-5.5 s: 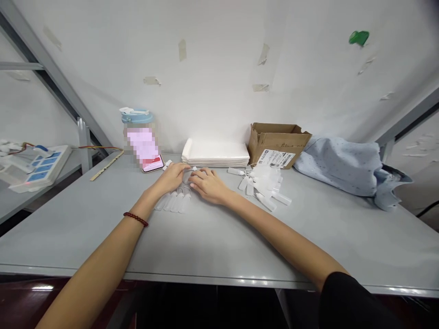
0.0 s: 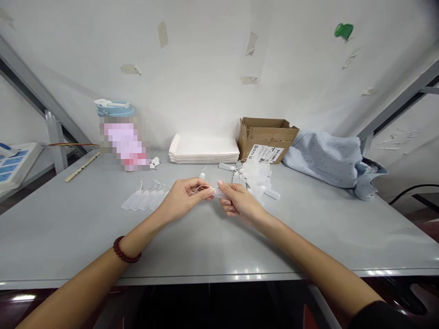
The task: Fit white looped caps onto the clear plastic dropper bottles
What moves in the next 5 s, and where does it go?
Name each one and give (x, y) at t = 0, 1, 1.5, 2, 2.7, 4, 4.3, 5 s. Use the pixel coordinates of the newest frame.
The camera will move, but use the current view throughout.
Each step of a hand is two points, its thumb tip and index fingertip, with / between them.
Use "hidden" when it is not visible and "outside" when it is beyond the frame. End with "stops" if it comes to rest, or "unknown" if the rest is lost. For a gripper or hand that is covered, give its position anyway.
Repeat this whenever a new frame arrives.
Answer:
clear plastic dropper bottle: (220, 193) (215, 191) (215, 190) (215, 192) (217, 184) (220, 180) stops
clear plastic dropper bottle: (159, 201) (159, 201) (159, 201) (159, 201) (159, 201) (178, 205) (209, 195) (215, 193)
small white bottle cap: (212, 191) (208, 189) (206, 188) (208, 192) (215, 177) (219, 177) stops
small white bottle cap: (152, 165) (152, 165) (152, 165) (152, 165) (150, 166) (159, 167) (187, 176) (206, 187)
left hand: (215, 191)/(213, 192) (210, 188)/(211, 188) (209, 186)/(209, 191) (211, 191)/(214, 193) (147, 170)/(157, 165) (166, 168)/(165, 168) (196, 176)/(193, 180) (210, 185)/(210, 185)
right hand: (217, 181)/(221, 197) (215, 186)/(216, 198) (216, 193)/(211, 186) (216, 185)/(222, 198) (208, 193)/(219, 176) (181, 211)/(185, 194) (209, 203)/(211, 185) (217, 202)/(208, 187)

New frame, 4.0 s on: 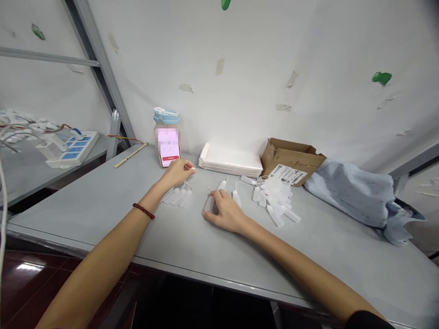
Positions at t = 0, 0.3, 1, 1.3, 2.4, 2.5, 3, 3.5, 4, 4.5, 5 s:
clear plastic dropper bottle: (209, 206) (234, 203) (240, 201) (236, 202) (237, 202) (236, 201) (236, 203) (236, 197) (240, 201) (232, 197) (231, 194)
small white bottle cap: (193, 169) (219, 182) (244, 195) (244, 197) (245, 199) (244, 198) (240, 202) (238, 195) (245, 199) (233, 194) (227, 191)
left hand: (196, 170)/(194, 171) (222, 182)/(217, 186) (238, 193)/(236, 194) (240, 197)/(236, 198) (238, 200)/(238, 199) (238, 197)/(236, 199) (238, 202)/(238, 205) (235, 189)/(224, 205) (237, 195)/(231, 203) (216, 177)/(215, 180) (190, 168)/(194, 167)
right hand: (204, 213)/(208, 197) (231, 211)/(234, 194) (240, 210)/(234, 195) (240, 211)/(233, 195) (243, 214)/(232, 195) (243, 214)/(232, 195) (237, 210)/(231, 193) (239, 200)/(234, 194) (241, 197)/(240, 210) (237, 200)/(231, 196) (237, 199)/(231, 194)

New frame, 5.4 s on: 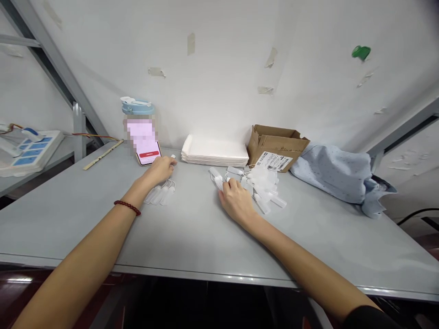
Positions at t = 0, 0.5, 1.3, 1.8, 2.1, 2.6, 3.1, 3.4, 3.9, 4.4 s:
clear plastic dropper bottle: (220, 184) (244, 184) stops
clear plastic dropper bottle: (167, 196) (167, 196) (227, 180) (229, 191) (225, 191) (224, 195) stops
small white bottle cap: (169, 165) (169, 168) (191, 169) (217, 189) (221, 191) stops
left hand: (170, 167)/(177, 165) (172, 169)/(173, 169) (197, 170)/(194, 171) (219, 191)/(221, 190) (222, 192)/(224, 194) (220, 195)/(220, 199) (221, 194)/(220, 199) (221, 194)/(220, 198) (217, 195)/(219, 199) (221, 191)/(214, 203)
right hand: (223, 190)/(224, 191) (169, 199)/(179, 186) (225, 192)/(228, 174) (229, 198)/(224, 186) (226, 197)/(219, 186) (228, 202)/(215, 190) (225, 204)/(217, 186) (227, 200)/(218, 188) (225, 198)/(224, 193) (222, 198)/(222, 194)

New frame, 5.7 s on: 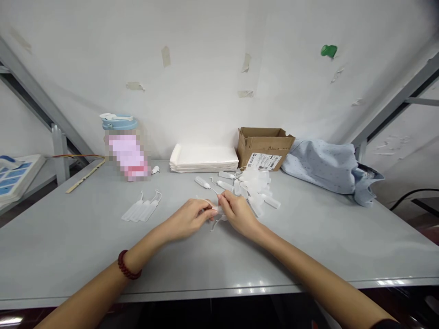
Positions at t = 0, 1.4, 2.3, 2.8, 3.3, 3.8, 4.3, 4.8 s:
clear plastic dropper bottle: (237, 188) (223, 201) (220, 195) (223, 195) (229, 193) stops
clear plastic dropper bottle: (219, 211) (238, 223) (233, 204) (236, 203) stops
clear plastic dropper bottle: (150, 210) (150, 210) (150, 210) (150, 210) (150, 210) (150, 210) (225, 194) (214, 203)
small white bottle cap: (214, 210) (232, 226) (227, 203) (229, 202) stops
small white bottle cap: (155, 169) (155, 169) (155, 169) (172, 175) (149, 170) (144, 169) (191, 186) (198, 192)
left hand: (217, 209)/(212, 222) (165, 177)/(166, 175) (154, 171)/(159, 171) (175, 180)/(174, 179) (159, 170)/(159, 171) (158, 164)/(159, 165) (200, 182)/(203, 183) (205, 188)/(206, 188)
right hand: (219, 196)/(222, 207) (233, 229)/(216, 207) (228, 201)/(226, 195) (227, 201)/(223, 197) (182, 215)/(181, 203) (142, 222)/(158, 206) (223, 205)/(222, 182) (218, 215)/(207, 193)

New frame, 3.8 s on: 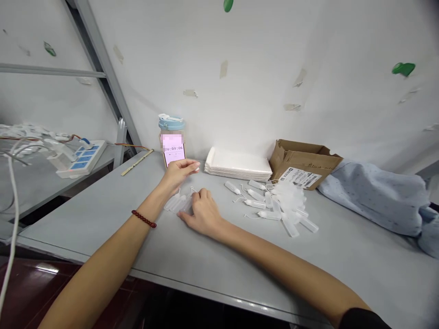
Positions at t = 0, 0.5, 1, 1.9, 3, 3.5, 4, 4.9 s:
clear plastic dropper bottle: (185, 205) (261, 205) (247, 212) (248, 213) (245, 214) (246, 216) (245, 218) (250, 216)
small white bottle cap: (197, 168) (254, 191) (264, 199) (266, 206) (263, 210) (260, 214) (259, 214) (267, 212)
left hand: (201, 164)/(199, 165) (241, 189)/(242, 189) (246, 195)/(245, 196) (249, 209)/(245, 203) (246, 210)/(244, 213) (247, 207)/(235, 223) (249, 209)/(232, 223) (246, 210)/(249, 215)
right hand: (178, 215)/(191, 202) (257, 216)/(259, 193) (250, 225)/(242, 200) (250, 223)/(245, 207) (251, 227)/(243, 207) (249, 223)/(243, 197) (246, 227)/(242, 202) (244, 221)/(245, 211)

